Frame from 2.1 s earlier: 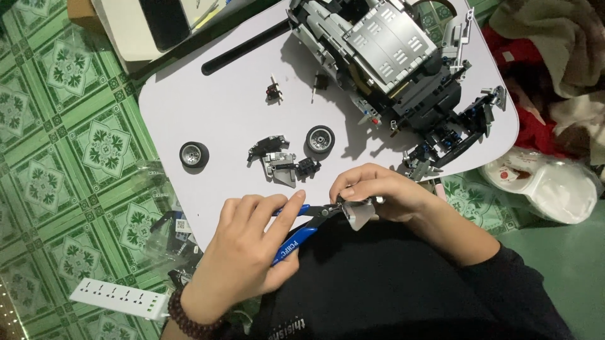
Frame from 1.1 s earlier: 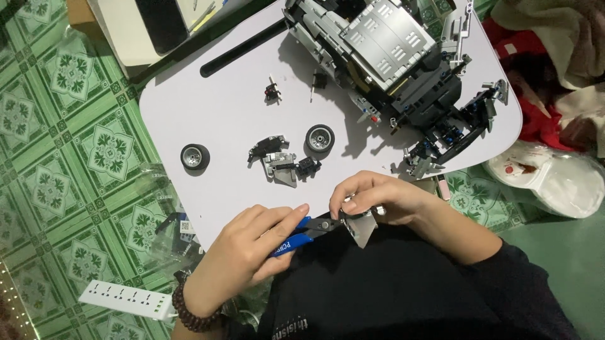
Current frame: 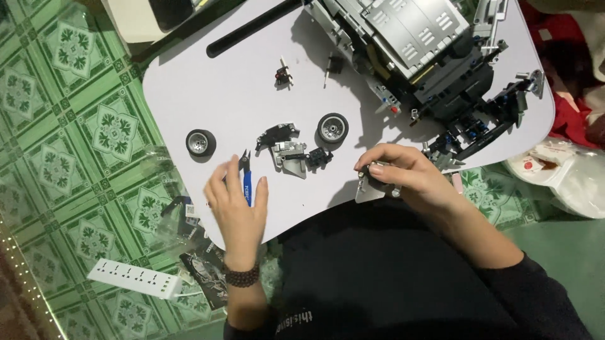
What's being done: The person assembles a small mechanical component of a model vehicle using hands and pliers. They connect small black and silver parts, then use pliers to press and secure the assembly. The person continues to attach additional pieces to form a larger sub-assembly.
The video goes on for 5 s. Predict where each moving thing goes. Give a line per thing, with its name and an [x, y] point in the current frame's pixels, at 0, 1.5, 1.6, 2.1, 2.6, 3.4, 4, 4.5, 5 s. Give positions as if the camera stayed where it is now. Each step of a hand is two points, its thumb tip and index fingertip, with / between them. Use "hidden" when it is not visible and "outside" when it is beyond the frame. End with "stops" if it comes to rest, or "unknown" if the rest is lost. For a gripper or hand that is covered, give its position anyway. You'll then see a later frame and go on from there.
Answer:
small silver fin panel assembly: [372, 185] [370, 184] [369, 185] [369, 183] [366, 182] [368, 182] [368, 182] [348, 215] [344, 219]
larger silver panel assembly with black block: [297, 159] [278, 180] [278, 181] [278, 179] [278, 174] [282, 176] [284, 176] [292, 182] [313, 180]
left hand: [263, 177]/[238, 156] [266, 171]/[263, 157] [268, 170]/[264, 155] [262, 171]/[254, 155] [261, 168]/[250, 153] [270, 170]/[260, 157] [270, 172]/[262, 159] [277, 173]/[268, 157] [302, 179]/[306, 165]
right hand: [373, 168]/[358, 164] [371, 169]/[358, 164] [371, 170]/[359, 165] [372, 170]/[359, 165] [369, 172]/[357, 165] [371, 169]/[359, 165] [370, 170]/[358, 165] [335, 191]/[332, 204] [322, 196]/[325, 206]

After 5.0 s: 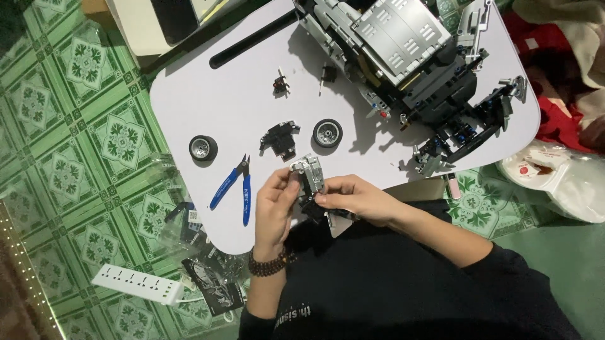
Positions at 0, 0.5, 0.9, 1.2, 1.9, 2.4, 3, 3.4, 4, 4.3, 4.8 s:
small silver fin panel assembly: [339, 219] [339, 216] [332, 207] [333, 210] [333, 215] [332, 214] [327, 215] [326, 206] [324, 201] [325, 199] [335, 197]
larger silver panel assembly with black block: [309, 182] [298, 176] [281, 177] [284, 180] [290, 181] [293, 183] [290, 195] [291, 198] [300, 193] [303, 187] [305, 182]
left hand: [299, 181]/[303, 169] [308, 206]/[297, 176] [300, 208]/[282, 183] [305, 214]/[286, 186] [309, 218]/[291, 192] [313, 217]/[291, 189] [315, 216]/[291, 183] [317, 210]/[295, 192] [318, 202]/[295, 183] [313, 198]/[302, 188] [310, 193]/[305, 187]
right hand: [318, 197]/[321, 208] [322, 192]/[321, 201] [330, 188]/[319, 184] [330, 193]/[319, 193] [328, 200]/[317, 199] [328, 199]/[319, 202] [323, 205]/[320, 208] [326, 195]/[320, 193] [325, 192]/[320, 188] [330, 192]/[321, 183] [332, 196]/[323, 182]

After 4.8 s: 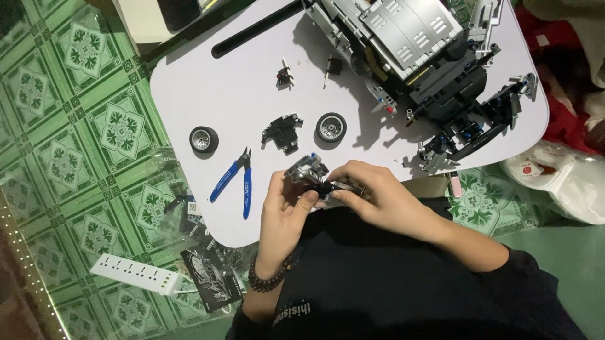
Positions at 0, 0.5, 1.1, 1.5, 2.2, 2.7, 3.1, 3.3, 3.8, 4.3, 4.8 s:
small silver fin panel assembly: [340, 192] [347, 185] [332, 177] [268, 172] [199, 103] [214, 118] [218, 121] [209, 120] [217, 112] [235, 110] [235, 109]
larger silver panel assembly with black block: [307, 175] [310, 157] [310, 157] [310, 157] [279, 135] [268, 118] [268, 115] [259, 107] [260, 57] [281, 57] [279, 57]
left hand: [315, 187]/[309, 180] [321, 189]/[321, 183] [328, 200]/[319, 177] [265, 168]/[264, 162] [212, 110]/[204, 103] [223, 114]/[221, 107] [238, 118]/[224, 107] [231, 114]/[217, 103] [242, 103]/[230, 93] [252, 104]/[253, 97] [254, 103]/[255, 99]
right hand: [337, 191]/[328, 176] [336, 186]/[327, 171] [339, 181]/[335, 162] [320, 167]/[312, 152] [259, 142]/[248, 117] [229, 112]/[221, 95] [235, 100]/[226, 83] [241, 63]/[233, 58] [256, 65]/[258, 27] [255, 66]/[256, 7] [254, 73]/[252, 9]

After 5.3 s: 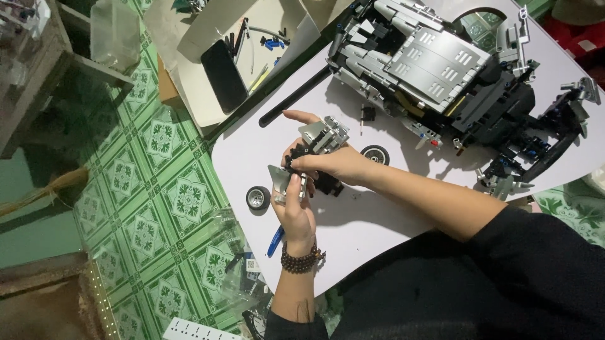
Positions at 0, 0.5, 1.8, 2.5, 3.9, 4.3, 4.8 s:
larger silver panel assembly with black block: [319, 141] [321, 146] [320, 142] [320, 149] [316, 151] [313, 157] [315, 158]
left hand: [294, 175]/[297, 169] [297, 174]/[301, 174] [296, 173]/[304, 180] [293, 175]/[297, 181] [288, 176]/[293, 170] stops
right hand: [295, 169]/[285, 111] [293, 168]/[289, 111] [291, 169]/[289, 137] [288, 172]/[287, 145] [292, 177]/[288, 138] [292, 174]/[285, 141] [290, 174]/[284, 143]

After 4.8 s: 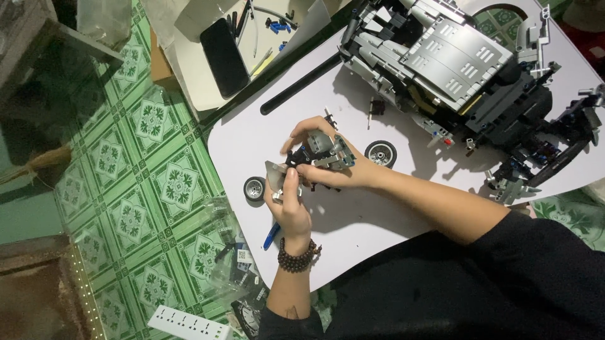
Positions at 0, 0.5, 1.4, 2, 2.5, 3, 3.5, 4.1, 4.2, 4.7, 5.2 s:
small silver fin panel assembly: [278, 179] [273, 181] [227, 180] [218, 175] [235, 172] [255, 187] [257, 190] [263, 191] [263, 191] [263, 189] [268, 193]
larger silver panel assembly with black block: [323, 151] [322, 154] [344, 124] [332, 135] [318, 145] [310, 141] stops
left hand: [291, 169]/[295, 167] [282, 173]/[287, 165] [233, 170]/[224, 166] [229, 168]/[217, 166] [254, 160]/[244, 153] [276, 180]/[269, 166] [279, 183]/[268, 170] [286, 179]/[273, 170] [285, 178]/[273, 168] [280, 176]/[276, 163] [290, 183]/[282, 170]
right hand: [295, 167]/[291, 133] [292, 177]/[287, 139] [309, 142]/[311, 107] [302, 156]/[300, 122] [300, 171]/[288, 123] [303, 164]/[290, 127] [304, 162]/[282, 131] [303, 160]/[292, 140] [302, 158]/[295, 140] [299, 159]/[294, 140] [304, 165]/[289, 136]

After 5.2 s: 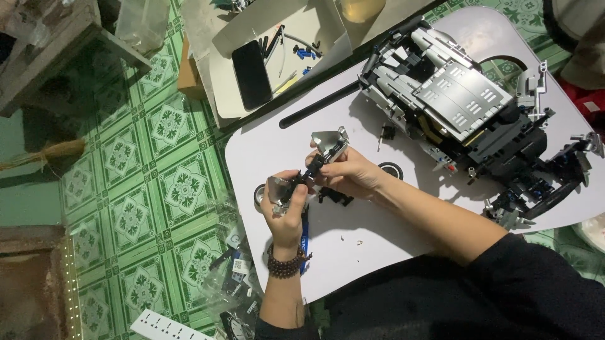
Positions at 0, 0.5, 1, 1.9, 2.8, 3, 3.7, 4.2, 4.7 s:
larger silver panel assembly with black block: [326, 150] [329, 156] [334, 154] [329, 150] [332, 159] stops
right hand: [319, 170]/[308, 144] [338, 161]/[310, 129] [329, 174]/[312, 127] [328, 165]/[311, 126] [320, 176]/[321, 106] [320, 178]/[322, 109] [323, 178]/[317, 123] [320, 182]/[318, 120] [322, 183]/[308, 141]

